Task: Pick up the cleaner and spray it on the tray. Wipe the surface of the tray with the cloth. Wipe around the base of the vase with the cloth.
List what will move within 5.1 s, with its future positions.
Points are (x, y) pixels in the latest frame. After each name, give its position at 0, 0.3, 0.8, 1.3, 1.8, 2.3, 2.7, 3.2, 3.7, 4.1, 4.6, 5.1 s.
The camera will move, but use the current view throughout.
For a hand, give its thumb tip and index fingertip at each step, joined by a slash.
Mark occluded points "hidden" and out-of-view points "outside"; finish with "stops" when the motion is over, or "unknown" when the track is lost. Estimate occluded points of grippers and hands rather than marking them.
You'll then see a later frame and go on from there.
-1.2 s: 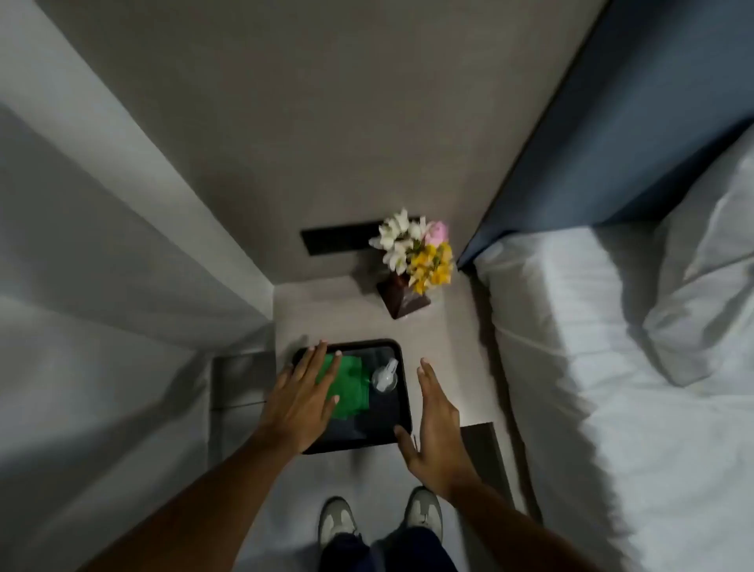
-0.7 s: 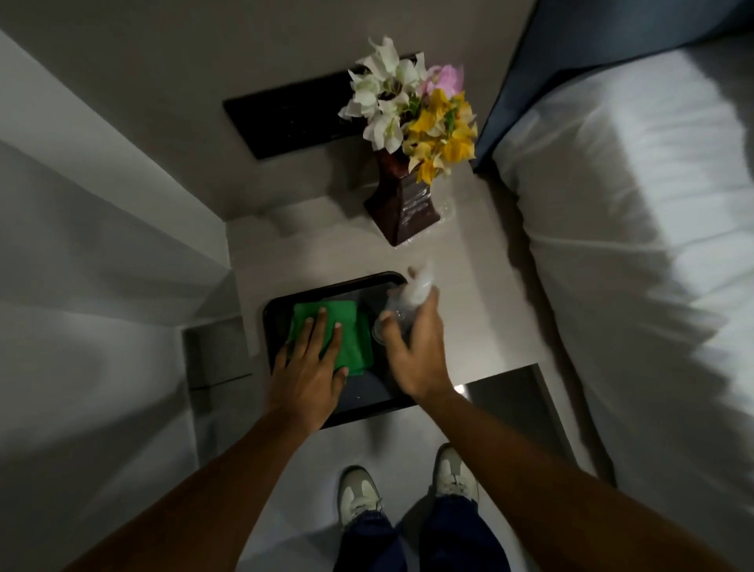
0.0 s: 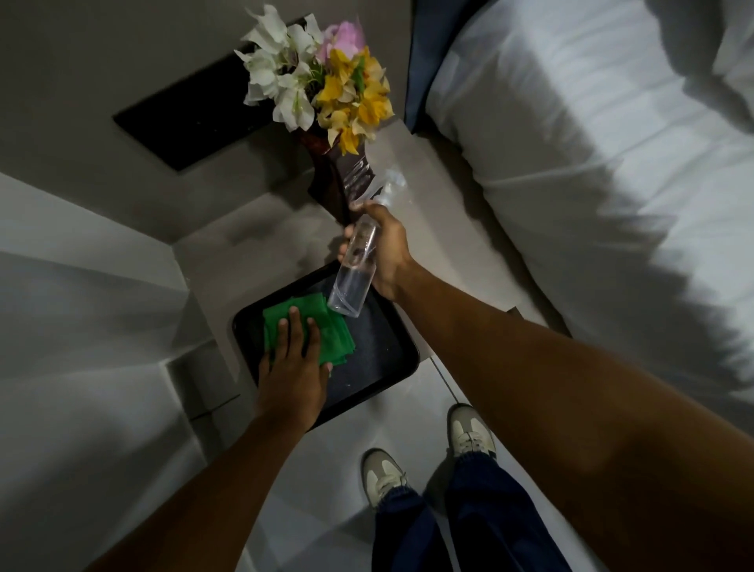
clear spray bottle: (359, 259) (358, 261) (278, 233) (247, 232) stops
green cloth: (309, 330) (309, 330) (309, 330) (309, 330) (303, 335) (300, 315) (398, 236) (357, 192) (346, 196) (347, 193) (350, 190) (367, 180)
left hand: (327, 361)/(309, 318) (328, 359)/(307, 315) (326, 360)/(305, 314) (328, 367)/(306, 318) (277, 361)/(277, 318) (285, 313)/(270, 296) (382, 234)/(396, 168) (352, 165)/(379, 72) (350, 168)/(377, 71) (350, 163)/(376, 72) stops
right hand: (363, 210)/(352, 215) (366, 213)/(354, 216) (260, 242)/(269, 206) (229, 249)/(234, 206) (299, 369)/(300, 314) (309, 343)/(298, 292) (374, 241)/(405, 208) (342, 230)/(381, 186) (322, 225)/(369, 183) (325, 226)/(373, 184) (325, 224)/(374, 184) (341, 169)/(385, 168)

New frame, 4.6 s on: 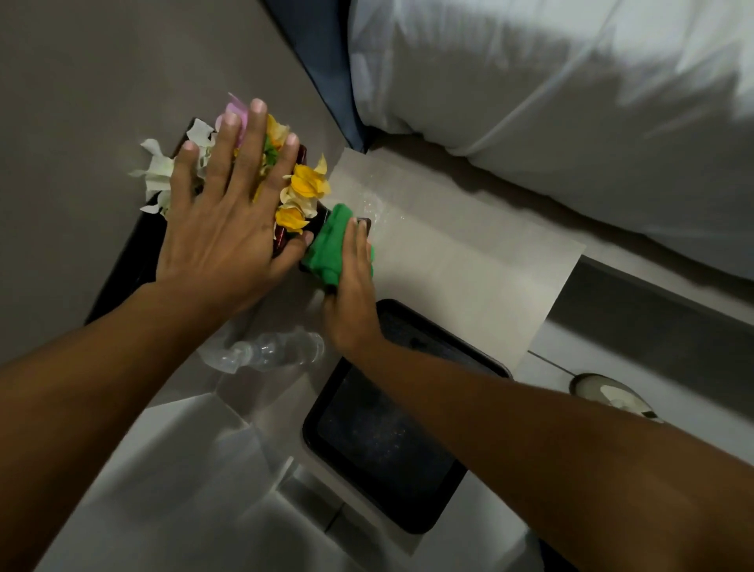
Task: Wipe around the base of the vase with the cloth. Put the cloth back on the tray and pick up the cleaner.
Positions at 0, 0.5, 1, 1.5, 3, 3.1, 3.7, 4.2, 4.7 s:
green cloth: (335, 245) (344, 226) (338, 236) (339, 238) (331, 261) (332, 260) (345, 270) (390, 423) (385, 442)
left hand: (309, 225)/(282, 127) (313, 223)/(284, 125) (309, 222)/(283, 125) (310, 227)/(281, 125) (309, 220)/(282, 127) (308, 220)/(280, 126) (307, 218)/(277, 126) (311, 250)/(247, 147) (354, 483)/(290, 455)
right hand: (330, 293)/(353, 225) (312, 235)/(355, 203) (319, 250)/(351, 216) (321, 242)/(350, 209) (349, 261)/(356, 232) (347, 263)/(355, 234) (344, 313)/(354, 250) (389, 483)/(343, 436) (370, 449)/(342, 416)

